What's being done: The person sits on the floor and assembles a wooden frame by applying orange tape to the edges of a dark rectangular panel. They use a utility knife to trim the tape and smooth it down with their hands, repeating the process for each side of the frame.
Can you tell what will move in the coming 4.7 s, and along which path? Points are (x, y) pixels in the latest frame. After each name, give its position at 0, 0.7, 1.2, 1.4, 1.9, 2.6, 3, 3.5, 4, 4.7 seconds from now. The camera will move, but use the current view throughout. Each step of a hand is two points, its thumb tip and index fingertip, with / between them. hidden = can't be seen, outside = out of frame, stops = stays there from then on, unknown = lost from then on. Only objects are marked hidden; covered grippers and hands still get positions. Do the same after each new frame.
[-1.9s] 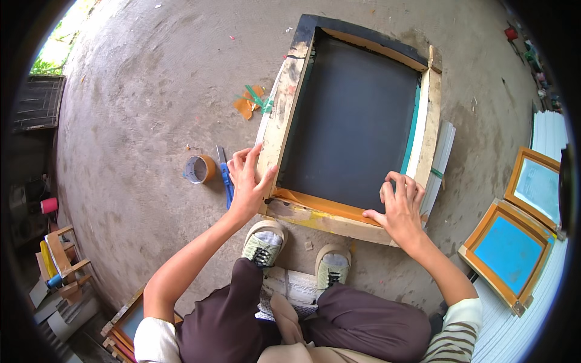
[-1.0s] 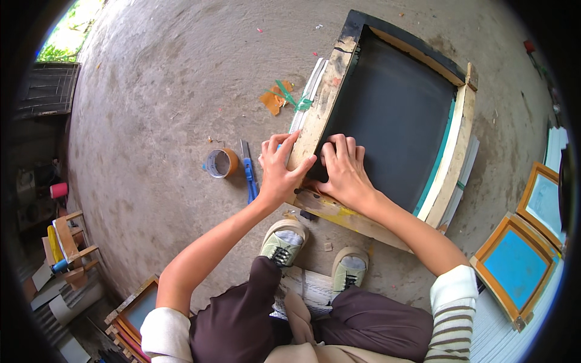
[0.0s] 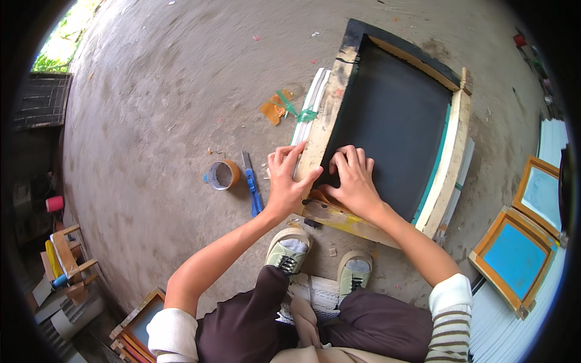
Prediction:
small black cloth scrap: (312, 222) (312, 222) (312, 222) (312, 222) (312, 222) (312, 222) (312, 222) (306, 218) (432, 231) (382, 211)
left hand: (321, 172)/(305, 143) (325, 163)/(309, 137) (324, 167)/(308, 140) (320, 164)/(305, 138) (321, 163)/(307, 137) (316, 156)/(306, 136) (263, 183)/(261, 166) (246, 213)/(244, 195) (283, 174)/(277, 146) (303, 141)/(291, 132)
right hand: (324, 187)/(335, 169) (311, 192)/(316, 196) (367, 210)/(371, 216) (318, 193)/(325, 200) (337, 194)/(355, 184) (356, 196)/(378, 170) (322, 232)/(320, 228) (311, 218)/(313, 213) (442, 223)/(442, 219) (378, 210)/(383, 207)

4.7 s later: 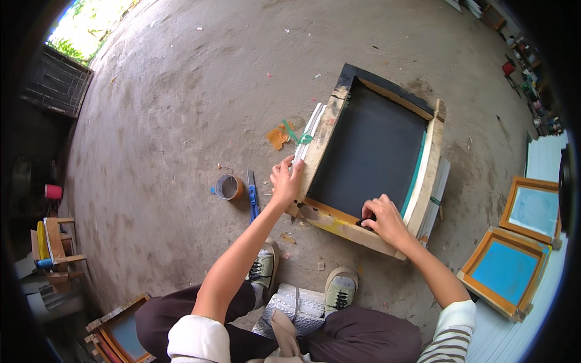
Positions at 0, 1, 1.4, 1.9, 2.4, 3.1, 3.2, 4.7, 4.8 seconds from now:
wooden frame with dark screen: (368, 156) (370, 154) (372, 155) (369, 153) (372, 151) (373, 154) (373, 155) (360, 134) (360, 136)
small black cloth scrap: (367, 222) (328, 209) (317, 187) (332, 213) (315, 209) (359, 226) (368, 230) (371, 208) (385, 212)
left hand: (302, 163)/(292, 156) (305, 164)/(294, 158) (304, 159)/(293, 154) (299, 164)/(291, 159) (299, 163)/(291, 158) (316, 174)/(301, 153) (317, 174)/(303, 150) (314, 161)/(296, 147) (313, 160)/(295, 148)
right hand: (364, 223)/(368, 220) (326, 208)/(331, 205) (319, 192)/(319, 189) (333, 219)/(329, 214) (319, 212)/(313, 209) (363, 233)/(359, 229) (373, 238)/(370, 235) (378, 209)/(381, 206) (392, 213)/(393, 211)

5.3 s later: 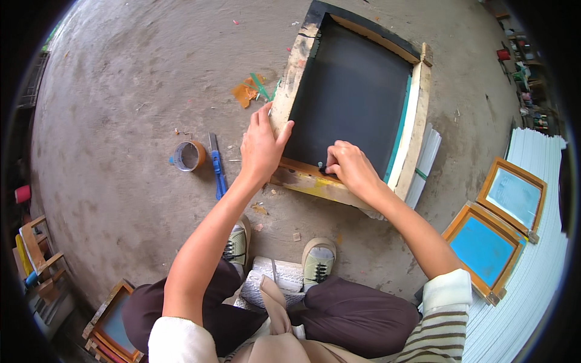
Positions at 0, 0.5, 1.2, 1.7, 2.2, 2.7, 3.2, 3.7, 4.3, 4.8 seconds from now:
roll of orange tape: (190, 156) (190, 156) (190, 156) (190, 156) (190, 156) (191, 154) (201, 137) (399, 361) outside (325, 360)
small black cloth scrap: (324, 169) (373, 195) (310, 179) (358, 192) (286, 170) (224, 130) stops
left hand: (289, 122)/(268, 103) (290, 126)/(268, 106) (290, 124)/(268, 107) (286, 123)/(262, 108) (275, 115)/(264, 104) (193, 151)/(188, 143) (206, 158)/(208, 151) (306, 296)/(374, 351) (287, 314)/(340, 359) (273, 297)/(321, 336)
right hand: (333, 168)/(336, 166) (382, 194)/(378, 192) (317, 173)/(315, 172) (366, 189)/(362, 188) (288, 161)/(284, 158) (234, 122)/(230, 120) (234, 144)/(231, 139) outside/(487, 325) outside outside/(437, 353)

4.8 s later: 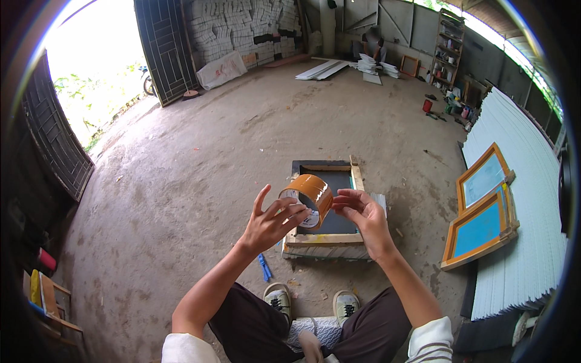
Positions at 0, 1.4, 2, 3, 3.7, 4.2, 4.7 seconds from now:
roll of orange tape: (306, 201) (313, 220) (293, 227) (270, 236) (253, 237) stops
strip of orange tape: hidden hidden (329, 224) (338, 232) (319, 239) stops
left hand: (297, 221)/(309, 212) (299, 241)/(302, 233) (304, 237)/(291, 226) (281, 224)/(274, 231) (264, 226)/(255, 235) (265, 227)/(255, 235) (268, 227)/(262, 234)
right hand: (341, 208)/(338, 193) (335, 227)/(337, 218) (353, 216)/(355, 216) (395, 223)/(395, 225) (367, 242)/(368, 243) (365, 243)/(379, 235) (366, 242)/(379, 233)

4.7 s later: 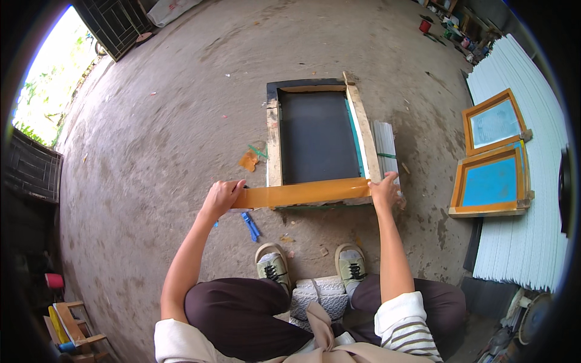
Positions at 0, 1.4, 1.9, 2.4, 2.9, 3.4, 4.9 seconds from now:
roll of orange tape: (233, 197) (265, 202) (246, 199) (252, 198) (250, 198) (250, 198) (219, 197)
blue utility knife: (251, 225) (248, 220) (275, 178) (295, 219) (289, 222) (290, 229) (290, 186)
strip of orange tape: (313, 191) (311, 190) (326, 194) stops
left hand: (244, 181)/(239, 189) (252, 217)/(243, 223) (256, 179)/(251, 183) (279, 203)/(282, 186) (280, 203)/(283, 185) (279, 203)/(282, 184) (217, 181)/(213, 181)
right hand: (371, 184)/(387, 175) (291, 195)/(301, 175) (273, 183)/(278, 170) (290, 208)/(300, 205) (286, 209)/(293, 208) (283, 219)/(293, 217) (282, 191)/(292, 179)

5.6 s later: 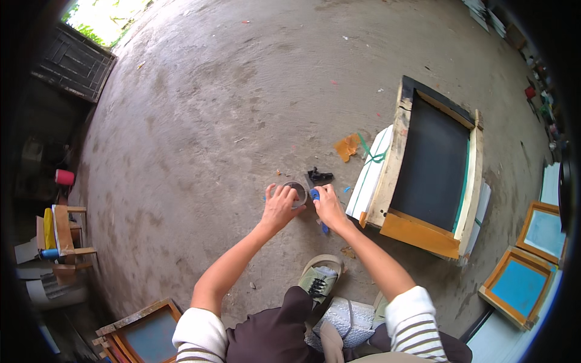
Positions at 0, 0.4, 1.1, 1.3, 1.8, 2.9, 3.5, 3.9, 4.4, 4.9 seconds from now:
blue utility knife: (316, 198) (321, 211) stops
strip of orange tape: (420, 234) (420, 234) (425, 225) (426, 226) (428, 233) (428, 237) (492, 258) (522, 279) (496, 224) (421, 208)
left hand: (302, 206)/(294, 199) (357, 173)/(353, 168) (410, 221)/(413, 208) (428, 223)/(428, 211) (458, 228)/(453, 221) (403, 217)/(403, 207) (428, 205)/(425, 182) (472, 200)/(456, 174) (441, 168)/(424, 159) (378, 187)/(372, 184)
right hand: (314, 200)/(315, 189) (461, 196)/(459, 187) (440, 227)/(438, 236) (442, 229)/(440, 233) (452, 243)/(450, 246) (460, 239)/(461, 240) (527, 246)/(527, 243) (544, 242)/(542, 237) (521, 212)/(518, 211) (455, 220)/(457, 220)

